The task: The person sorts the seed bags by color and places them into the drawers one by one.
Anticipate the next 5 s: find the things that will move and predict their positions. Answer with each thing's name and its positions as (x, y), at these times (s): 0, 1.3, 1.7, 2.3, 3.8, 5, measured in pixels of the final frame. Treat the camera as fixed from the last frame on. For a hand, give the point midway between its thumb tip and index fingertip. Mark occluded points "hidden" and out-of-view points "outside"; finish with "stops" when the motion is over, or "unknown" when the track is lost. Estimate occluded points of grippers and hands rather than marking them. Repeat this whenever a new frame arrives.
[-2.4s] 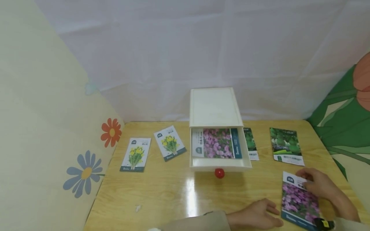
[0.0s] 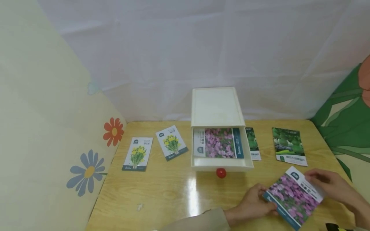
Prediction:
purple flower seed packet: (293, 197) (301, 186) (301, 182) (291, 174) (252, 153) (228, 147)
left hand: (278, 203) (284, 192) (281, 188) (264, 187) (218, 157) (200, 148)
right hand: (308, 176) (320, 170) (324, 168) (318, 163) (285, 153) (260, 146)

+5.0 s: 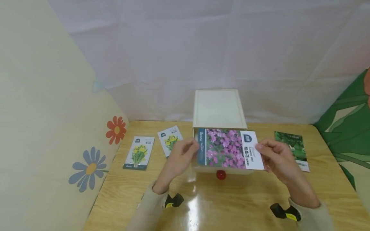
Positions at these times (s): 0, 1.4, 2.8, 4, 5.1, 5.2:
purple flower seed packet: (229, 149) (223, 147) (224, 158) stops
white drawer with red knob: (222, 168) (222, 168) (222, 168) (223, 155) (224, 160) (224, 162)
left hand: (201, 149) (197, 150) (192, 133) (198, 123) stops
right hand: (260, 149) (250, 148) (253, 157) (218, 181) stops

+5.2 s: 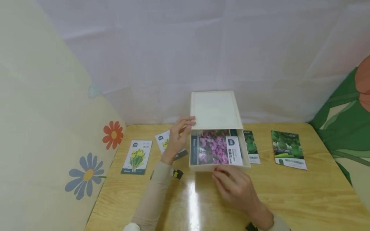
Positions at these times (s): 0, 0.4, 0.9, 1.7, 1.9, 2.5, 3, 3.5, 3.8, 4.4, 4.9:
white drawer with red knob: (219, 154) (218, 152) (218, 148) (218, 143) (218, 142) (217, 138) (217, 136) stops
right hand: (216, 177) (215, 174) (215, 167) (214, 158) (214, 156) (214, 149) (214, 144) (214, 142) stops

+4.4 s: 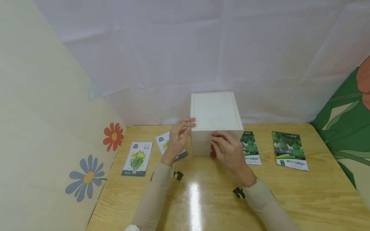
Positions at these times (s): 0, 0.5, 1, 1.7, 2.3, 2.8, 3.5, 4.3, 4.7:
white drawer with red knob: (207, 149) (207, 149) (207, 149) (207, 149) (214, 149) stops
right hand: (214, 142) (214, 141) (215, 143) (214, 151) (213, 150) (213, 151) (214, 153) (214, 158) (214, 159)

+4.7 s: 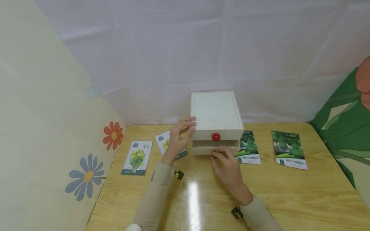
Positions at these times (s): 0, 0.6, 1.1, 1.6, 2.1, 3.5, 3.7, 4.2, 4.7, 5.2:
white drawer with red knob: (216, 148) (216, 149) (216, 150) (216, 151) (216, 153) (217, 157) (217, 157) (217, 158) (217, 160) (218, 161)
right hand: (213, 158) (214, 160) (215, 162) (214, 165) (215, 168) (216, 177) (216, 179) (215, 182) (216, 185) (216, 189)

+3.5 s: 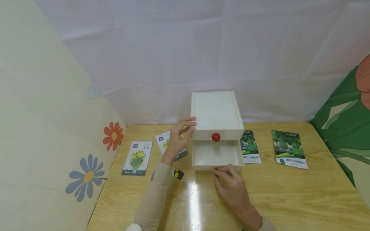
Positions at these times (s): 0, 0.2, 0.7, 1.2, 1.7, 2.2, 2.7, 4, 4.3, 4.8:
left hand: (197, 126) (197, 127) (198, 127) (198, 126) (198, 126) (198, 126) (197, 126) (165, 136) (154, 137) (141, 141)
right hand: (216, 177) (216, 178) (216, 182) (216, 185) (217, 189) (218, 194) (217, 193) (177, 203) (169, 200) (158, 192)

